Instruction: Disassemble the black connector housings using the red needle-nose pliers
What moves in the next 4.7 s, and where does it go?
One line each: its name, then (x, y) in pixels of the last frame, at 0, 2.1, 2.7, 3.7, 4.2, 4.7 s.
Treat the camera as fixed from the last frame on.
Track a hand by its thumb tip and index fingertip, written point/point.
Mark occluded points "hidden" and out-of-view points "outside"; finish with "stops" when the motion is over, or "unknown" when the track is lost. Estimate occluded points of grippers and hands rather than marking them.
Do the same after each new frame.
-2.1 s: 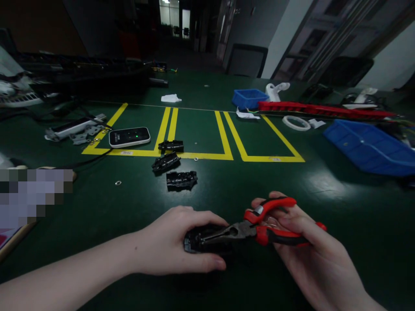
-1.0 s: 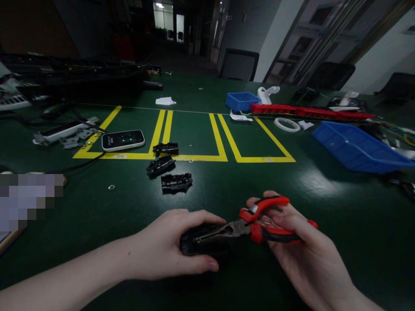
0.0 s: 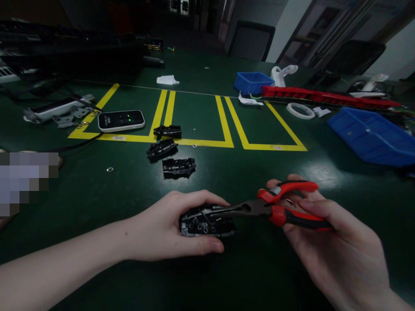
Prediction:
red needle-nose pliers: (272, 208) (256, 211) (257, 212) (253, 212) (250, 215) (252, 208)
left hand: (227, 252)/(233, 212) (226, 249)/(229, 220) (224, 246)/(227, 221) (224, 248)/(228, 220) (228, 257)/(229, 218) (225, 240)/(228, 215)
right hand: (298, 191)/(290, 176) (276, 195)/(273, 180) (281, 197)/(277, 182) (277, 195)/(270, 183) (273, 198)/(269, 186) (282, 193)/(271, 179)

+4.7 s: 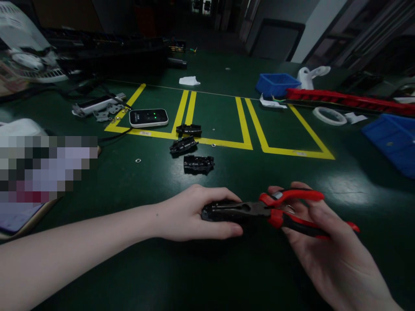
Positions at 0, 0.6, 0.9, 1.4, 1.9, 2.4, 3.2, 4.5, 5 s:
red needle-nose pliers: (272, 211) (283, 197) (286, 199) (271, 195) (266, 195) (267, 194) (259, 176) (255, 200) (257, 201)
black connector housing: (224, 213) (223, 206) (221, 198) (218, 193) (221, 195) (224, 189) (221, 195) (222, 203) (225, 207)
left hand: (246, 236)/(247, 214) (244, 230)/(249, 205) (240, 218)/(245, 199) (238, 209)/(242, 188) (238, 213)/(243, 191) (242, 209)/(238, 186) (242, 214)/(243, 184) (240, 228)/(245, 195) (243, 231)/(245, 201)
right hand: (308, 199)/(294, 185) (333, 201)/(316, 170) (305, 222)/(363, 158) (298, 228)/(316, 169) (287, 213)/(299, 175) (284, 210)/(289, 180) (271, 179)/(263, 153) (254, 206)/(246, 183) (257, 215)/(253, 186)

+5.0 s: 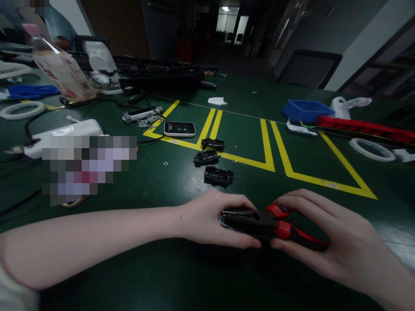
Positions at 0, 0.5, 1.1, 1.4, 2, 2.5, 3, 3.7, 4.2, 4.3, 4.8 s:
red needle-nose pliers: (278, 224) (276, 224) (278, 220) (280, 219) (283, 221) (285, 222) (286, 221) (286, 222) (284, 222) (285, 224) (288, 224)
black connector housing: (243, 222) (240, 220) (242, 213) (242, 212) (242, 214) (242, 216) (243, 217) (242, 217) (243, 218) (243, 218) (243, 221)
left hand: (260, 250)/(263, 221) (258, 250)/(261, 222) (260, 238)/(264, 209) (260, 237)/(262, 210) (261, 243)/(264, 214) (261, 247)/(262, 221) (262, 246)/(264, 222) (262, 248)/(262, 221) (259, 244)/(263, 220) (259, 248)/(259, 223) (261, 251)/(262, 225)
right hand: (277, 238)/(274, 208) (274, 235)/(272, 207) (271, 231)/(273, 204) (275, 230)/(280, 202) (277, 233)/(277, 208) (279, 232)/(277, 208) (281, 233)/(280, 209) (282, 233)/(281, 208) (279, 233)/(276, 211) (280, 234)/(279, 210) (284, 236)/(283, 211)

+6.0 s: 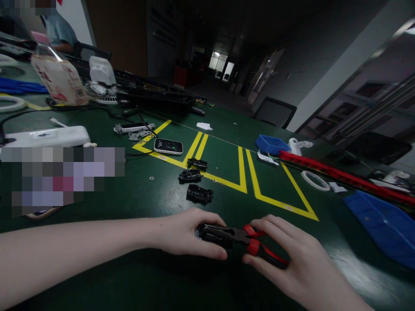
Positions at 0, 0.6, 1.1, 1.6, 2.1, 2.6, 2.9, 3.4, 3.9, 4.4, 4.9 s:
red needle-nose pliers: (250, 239) (254, 239) (255, 240) (256, 238) (276, 252) (246, 228) (250, 225) (245, 234) (250, 239) (255, 241) (270, 240)
black connector housing: (215, 236) (215, 238) (215, 239) (214, 238) (213, 233) (214, 229) (215, 232) (221, 248) (209, 237) (199, 240) (201, 251)
left hand: (228, 260)/(230, 242) (228, 263)/(231, 242) (230, 264)/(231, 244) (229, 263)/(228, 244) (222, 251)/(235, 222) (223, 255)/(234, 216) (215, 260)/(232, 214) (215, 289)/(239, 223) (214, 271)/(222, 220) (208, 281)/(208, 206) (203, 265)/(213, 244)
right hand: (246, 249)/(246, 228) (252, 252)/(251, 229) (253, 254)/(253, 229) (252, 250)/(255, 228) (266, 254)/(264, 242) (230, 234)/(234, 226) (237, 228)/(235, 221) (231, 245)/(233, 231) (233, 246)/(237, 231) (240, 244)/(243, 230) (251, 242)/(251, 228)

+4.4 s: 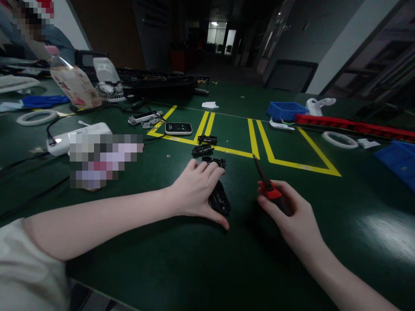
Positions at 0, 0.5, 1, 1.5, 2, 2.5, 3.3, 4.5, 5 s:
red needle-nose pliers: (271, 192) (287, 191) (276, 194) (269, 202) (264, 198) (256, 200) (258, 198) (259, 200) (257, 203)
black connector housing: (219, 199) (222, 207) (219, 200) (219, 193) (220, 197) (218, 196) (218, 197) (219, 196) (218, 199)
left hand: (232, 226)/(224, 172) (225, 215)/(233, 201) (227, 216)/(224, 195) (228, 210)/(223, 191) (232, 215)/(226, 197) (232, 216)/(229, 195) (230, 207)/(219, 196) (230, 208)/(219, 194) (227, 210)/(217, 198)
right hand: (256, 194)/(259, 187) (268, 195)/(268, 187) (263, 202)/(270, 180) (259, 207)/(256, 190) (257, 203)/(259, 195) (259, 202)/(257, 195) (259, 200)/(260, 195) (263, 203)/(260, 199) (260, 203)/(257, 199)

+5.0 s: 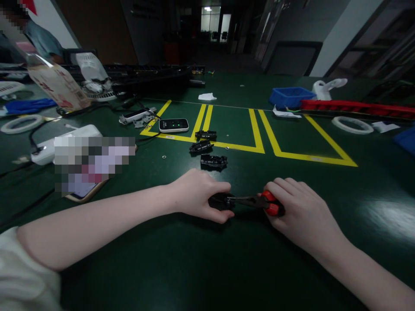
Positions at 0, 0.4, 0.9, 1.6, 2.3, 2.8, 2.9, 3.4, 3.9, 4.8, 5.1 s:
red needle-nose pliers: (264, 203) (266, 201) (269, 205) (269, 206) (271, 206) (273, 210) (271, 210) (272, 210) (274, 211) (282, 211) (277, 210)
black connector housing: (220, 202) (222, 203) (223, 205) (223, 204) (223, 205) (222, 207) (222, 207) (222, 207) (223, 208) (224, 212) (222, 206)
left hand: (230, 215)/(219, 201) (234, 217)/(218, 201) (235, 218)/(220, 203) (236, 219)/(222, 203) (238, 231)/(224, 206) (235, 235)/(226, 213) (234, 237)/(226, 213) (234, 238)/(226, 213) (233, 238)/(227, 213) (231, 235)/(234, 208) (238, 225)/(242, 203)
right hand: (267, 204)/(264, 199) (267, 204)/(267, 203) (271, 209)/(268, 205) (272, 209)/(271, 206) (271, 211)/(271, 208) (273, 214)/(274, 212) (273, 214)/(273, 212) (272, 213)/(272, 212) (273, 214)/(274, 212) (279, 215)/(281, 215) (276, 216)/(279, 214)

